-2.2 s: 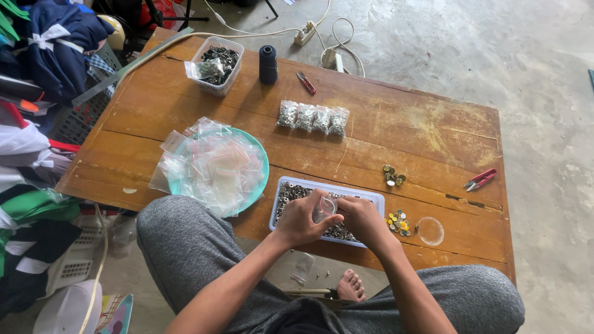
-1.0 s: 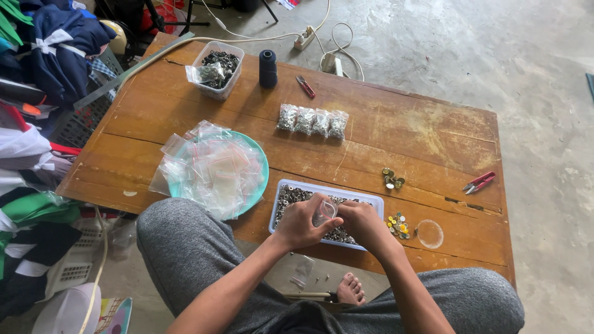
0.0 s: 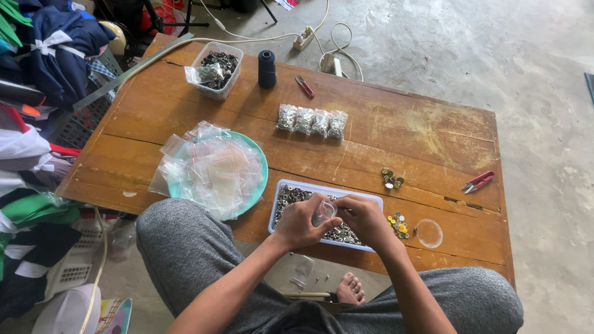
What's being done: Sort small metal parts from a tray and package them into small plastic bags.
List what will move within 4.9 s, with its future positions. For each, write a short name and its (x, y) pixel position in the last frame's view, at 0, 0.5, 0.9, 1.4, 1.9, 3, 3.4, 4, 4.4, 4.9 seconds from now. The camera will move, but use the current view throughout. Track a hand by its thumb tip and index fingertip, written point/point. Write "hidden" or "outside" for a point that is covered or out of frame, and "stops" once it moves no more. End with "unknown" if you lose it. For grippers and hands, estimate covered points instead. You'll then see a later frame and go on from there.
right hand: (336, 212)/(331, 209) (339, 203)/(336, 195) (335, 210)/(326, 209) (335, 212)/(327, 206) (333, 212)/(329, 210) (332, 217)/(327, 213) (338, 219)/(331, 208) stops

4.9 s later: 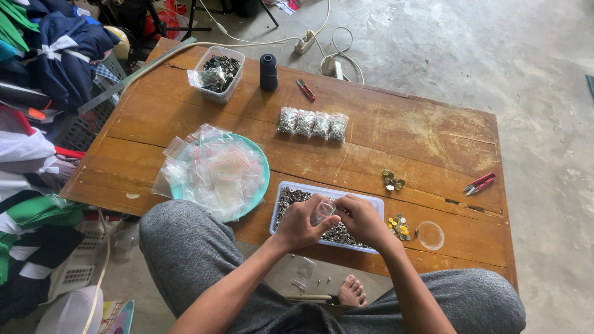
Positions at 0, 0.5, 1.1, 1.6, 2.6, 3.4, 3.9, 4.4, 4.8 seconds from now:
right hand: (337, 212)/(333, 209) (337, 217)/(330, 213) (344, 206)/(337, 200) (344, 203)/(341, 197) (330, 224)/(330, 212) (340, 214)/(332, 207) (338, 212)/(339, 210) (342, 212)/(333, 203) (337, 206)/(331, 202)

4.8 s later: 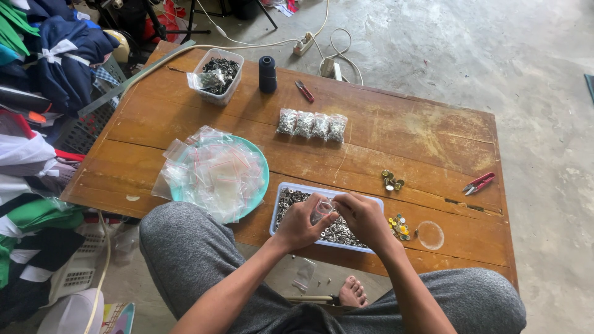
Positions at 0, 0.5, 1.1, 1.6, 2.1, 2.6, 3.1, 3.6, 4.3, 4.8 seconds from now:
right hand: (337, 206)/(330, 202) (336, 202)/(332, 194) (331, 209)/(326, 203) (330, 210)/(324, 207) (340, 204)/(336, 201) (341, 207)/(338, 202) (344, 223)/(339, 219) (342, 223)/(340, 220) (342, 218)/(343, 216) (342, 209)/(336, 205)

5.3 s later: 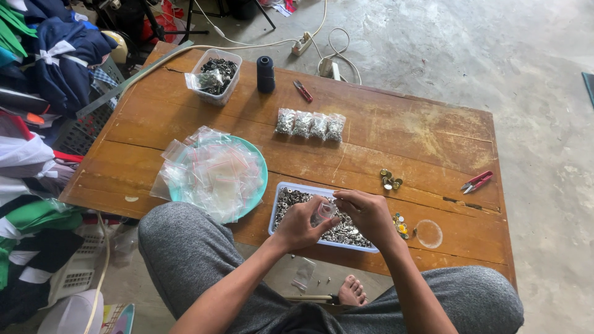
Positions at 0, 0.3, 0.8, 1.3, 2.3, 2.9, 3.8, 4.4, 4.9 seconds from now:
left hand: (341, 221)/(330, 210) (340, 223)/(329, 211) (342, 224)/(330, 210) (340, 224)/(329, 212) (334, 215)/(324, 200) (345, 223)/(335, 210) (345, 216)/(336, 207) (344, 214)/(336, 210) (344, 215)/(336, 212)
right hand: (340, 203)/(334, 197) (339, 201)/(333, 196) (334, 208)/(329, 206) (335, 210)/(328, 207) (335, 225)/(334, 216) (342, 217)/(343, 216) (342, 208)/(342, 207) (353, 209)/(348, 207) (342, 208)/(345, 215)

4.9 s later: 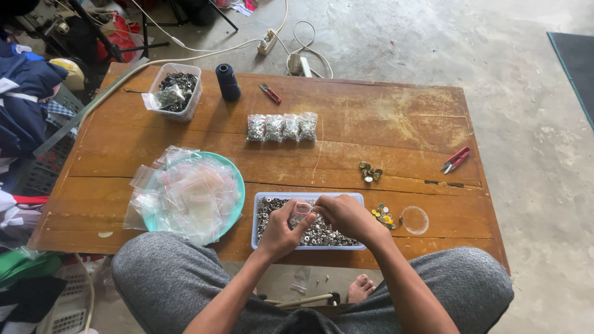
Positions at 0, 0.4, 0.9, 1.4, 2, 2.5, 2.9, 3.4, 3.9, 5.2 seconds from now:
right hand: (319, 208)/(322, 214) (319, 209)/(323, 211) (318, 201)/(315, 201) (312, 205)/(308, 206) (317, 215)/(314, 217) (318, 213)/(311, 216) (323, 196)/(318, 195) (330, 213)/(325, 207) (322, 225)/(320, 217) (323, 218)/(320, 216)

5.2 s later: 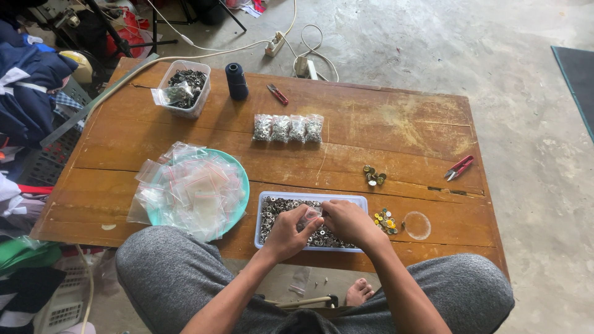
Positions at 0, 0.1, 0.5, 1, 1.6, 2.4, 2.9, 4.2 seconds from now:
right hand: (327, 219)/(324, 217) (328, 220)/(324, 217) (329, 220)/(325, 216) (329, 220)/(324, 214) (321, 210)/(312, 206) (319, 215)/(310, 208) (328, 214)/(325, 206) (325, 230)/(326, 222)

